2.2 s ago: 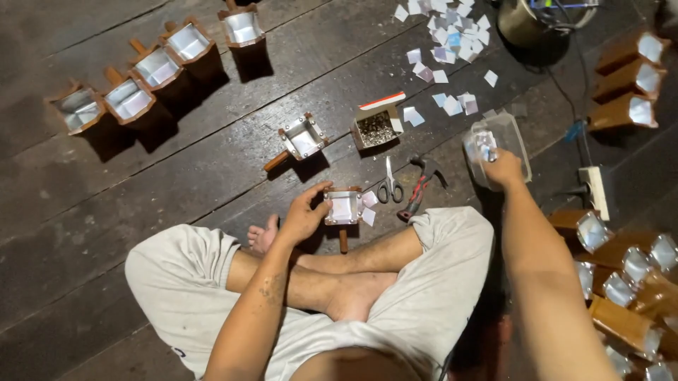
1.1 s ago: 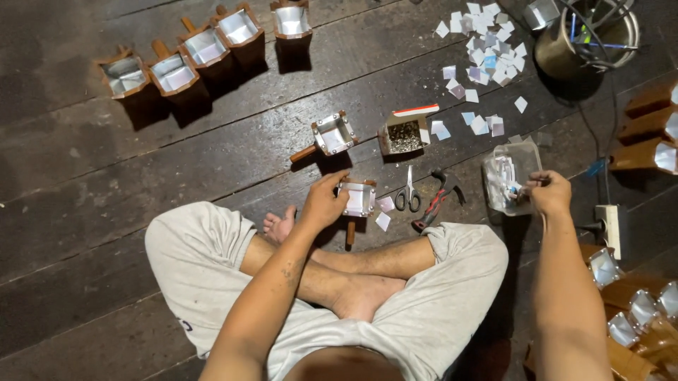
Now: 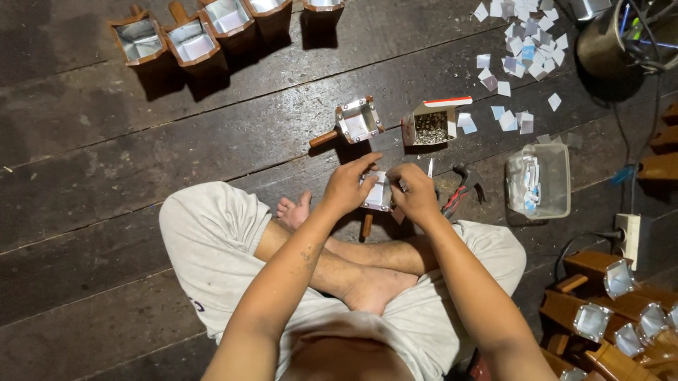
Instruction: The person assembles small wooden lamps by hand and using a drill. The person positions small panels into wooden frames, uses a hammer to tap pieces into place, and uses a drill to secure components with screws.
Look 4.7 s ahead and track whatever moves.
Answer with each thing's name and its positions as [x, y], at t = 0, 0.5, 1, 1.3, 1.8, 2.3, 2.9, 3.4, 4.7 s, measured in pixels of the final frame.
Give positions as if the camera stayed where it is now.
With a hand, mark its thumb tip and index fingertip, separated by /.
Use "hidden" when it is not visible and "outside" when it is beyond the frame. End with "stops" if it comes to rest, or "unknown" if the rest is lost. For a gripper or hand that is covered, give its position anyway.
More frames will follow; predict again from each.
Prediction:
red electric drill: hidden hidden [475, 378] [475, 378] [475, 378] [475, 378] [484, 372] [551, 378] [412, 183]
right hand: [391, 183]/[391, 182] [390, 179]/[390, 164] [390, 181]/[388, 165] [388, 180]/[387, 167] [390, 174]/[396, 165] [493, 244]/[509, 237] [488, 372]/[466, 379] outside/[560, 378] [474, 220]/[494, 163]

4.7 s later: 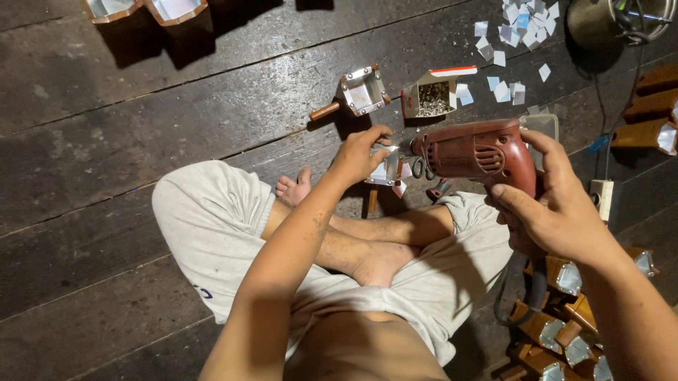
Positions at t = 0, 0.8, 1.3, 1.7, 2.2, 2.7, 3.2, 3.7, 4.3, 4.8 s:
red electric drill: [479, 155] [485, 155] [478, 156] [463, 154] [453, 158] [486, 164] [472, 165] [469, 166] stops
right hand: [500, 191]/[518, 133] [497, 191]/[518, 132] [487, 190]/[506, 134] [476, 189]/[488, 131] [470, 188]/[481, 133] [502, 193]/[526, 130] [486, 192]/[507, 140] [481, 193]/[503, 141] stops

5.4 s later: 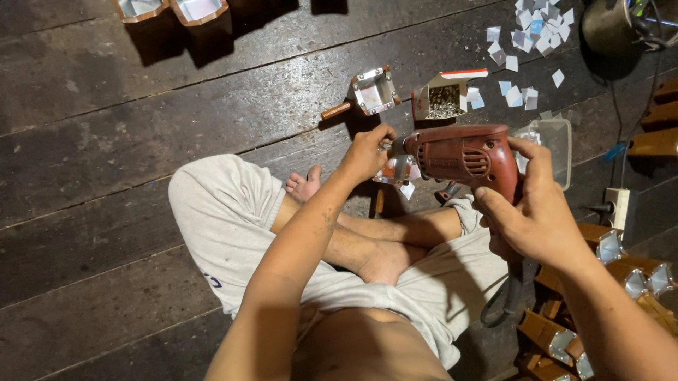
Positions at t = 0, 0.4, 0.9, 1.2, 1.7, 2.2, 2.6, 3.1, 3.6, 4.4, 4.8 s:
red electric drill: [468, 156] [468, 156] [461, 151] [472, 160] [607, 294] [500, 313] [495, 337] stops
right hand: [483, 194]/[509, 145] [481, 193]/[506, 144] [476, 189]/[497, 140] [480, 195]/[506, 142] [607, 317]/[608, 298] [491, 330]/[484, 330] [487, 146]/[493, 133] [433, 111]/[438, 104] [452, 103]/[452, 96] [406, 148]/[404, 146] [403, 145]/[403, 146]

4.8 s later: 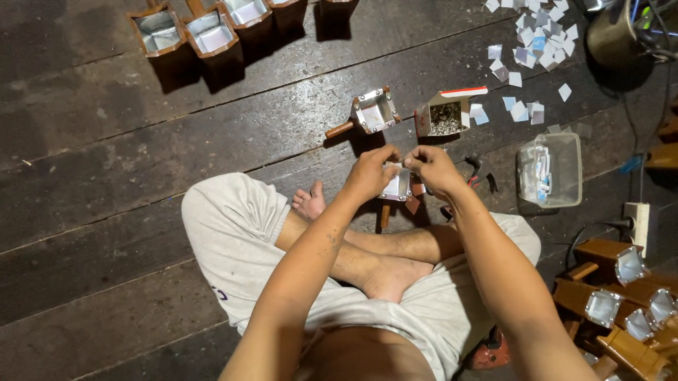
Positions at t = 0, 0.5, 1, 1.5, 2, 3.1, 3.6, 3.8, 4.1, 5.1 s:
red and black claw hammer: [474, 179] [474, 179] [467, 188] [472, 185] [420, 185] [421, 178] [433, 187] [470, 185] [459, 187] [460, 176]
left hand: [396, 172]/[399, 159] [395, 172]/[397, 159] [394, 174]/[394, 162] [396, 175]/[394, 163] [394, 173]/[393, 159] [396, 171]/[394, 162] [398, 173]/[395, 164] [393, 173]/[395, 161] [387, 169]/[389, 156] [388, 168]/[383, 160]
right hand: [404, 161]/[405, 163] [406, 162]/[405, 162] [438, 154]/[446, 153] [465, 178]/[469, 177] [421, 206]/[424, 179] [420, 206]/[426, 177] [429, 206]/[435, 184] [456, 195]/[470, 169] [462, 181]/[467, 176] [442, 125]/[442, 120]

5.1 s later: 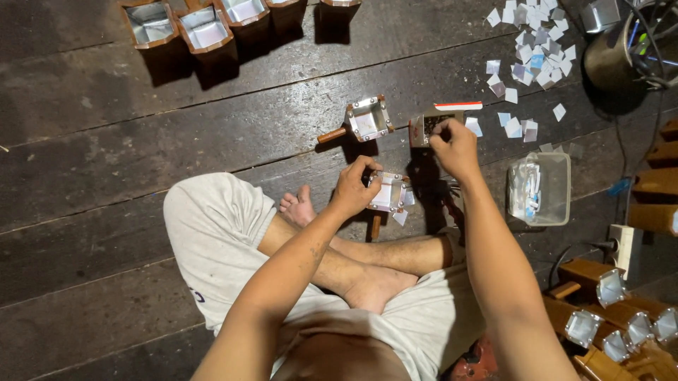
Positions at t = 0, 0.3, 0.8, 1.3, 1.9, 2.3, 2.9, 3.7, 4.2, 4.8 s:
wooden lamp frame with metal lining and handle: [386, 194] [386, 194] [384, 195] [384, 196] [385, 196] [385, 196] [383, 198] [382, 198] [384, 195] [407, 217]
red and black claw hammer: [450, 197] [450, 197] [450, 197] [450, 197] [447, 205] [448, 197] [398, 199] [402, 197] [449, 186] [422, 196]
left hand: [379, 178]/[375, 170] [379, 179]/[374, 171] [379, 179]/[372, 171] [378, 179]/[370, 172] [379, 181]/[373, 171] [379, 181]/[374, 172] [377, 181]/[373, 172] [378, 184]/[372, 172] [379, 183]/[379, 170] [406, 199]/[402, 191]
right hand: [435, 138]/[436, 133] [406, 165]/[403, 157] [382, 173]/[382, 173] [382, 176]/[382, 175] [447, 220]/[456, 216] [434, 217]/[459, 189] [392, 219]/[403, 195] [395, 220]/[404, 198] [435, 194]/[456, 174] [409, 214]/[427, 192]

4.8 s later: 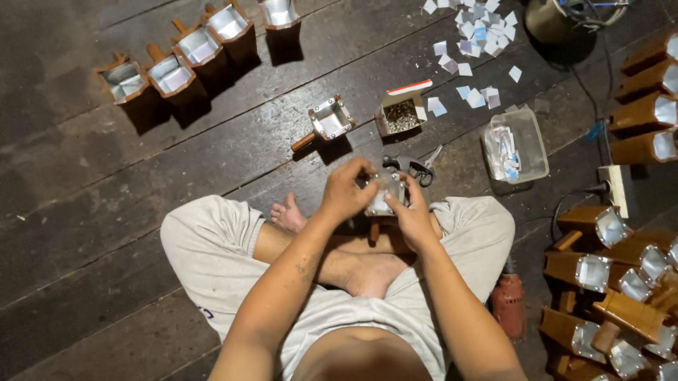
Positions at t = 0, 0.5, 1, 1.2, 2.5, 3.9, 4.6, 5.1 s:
wooden lamp frame with metal lining and handle: [385, 198] [375, 182] [367, 180] [368, 172] outside hidden hidden hidden
wooden lamp frame with metal lining and handle: [331, 121] [332, 122] [325, 147] [324, 155] outside hidden hidden hidden
wooden lamp frame with plain rim: [230, 29] [230, 29] [230, 29] [230, 29] [230, 29] outside [291, 112] [335, 172]
left hand: [379, 182]/[372, 175] [328, 122]/[314, 99] [322, 153]/[314, 130] [323, 165]/[322, 131] [443, 200]/[435, 170] [236, 47]/[225, 11] [281, 150]/[291, 130] [327, 180]/[315, 158]
right hand: [385, 195]/[399, 172] [380, 179]/[392, 167] [361, 193]/[394, 179] [360, 200]/[373, 186] outside [591, 195]/[610, 189] [492, 170]/[502, 162] [494, 152]/[499, 147]

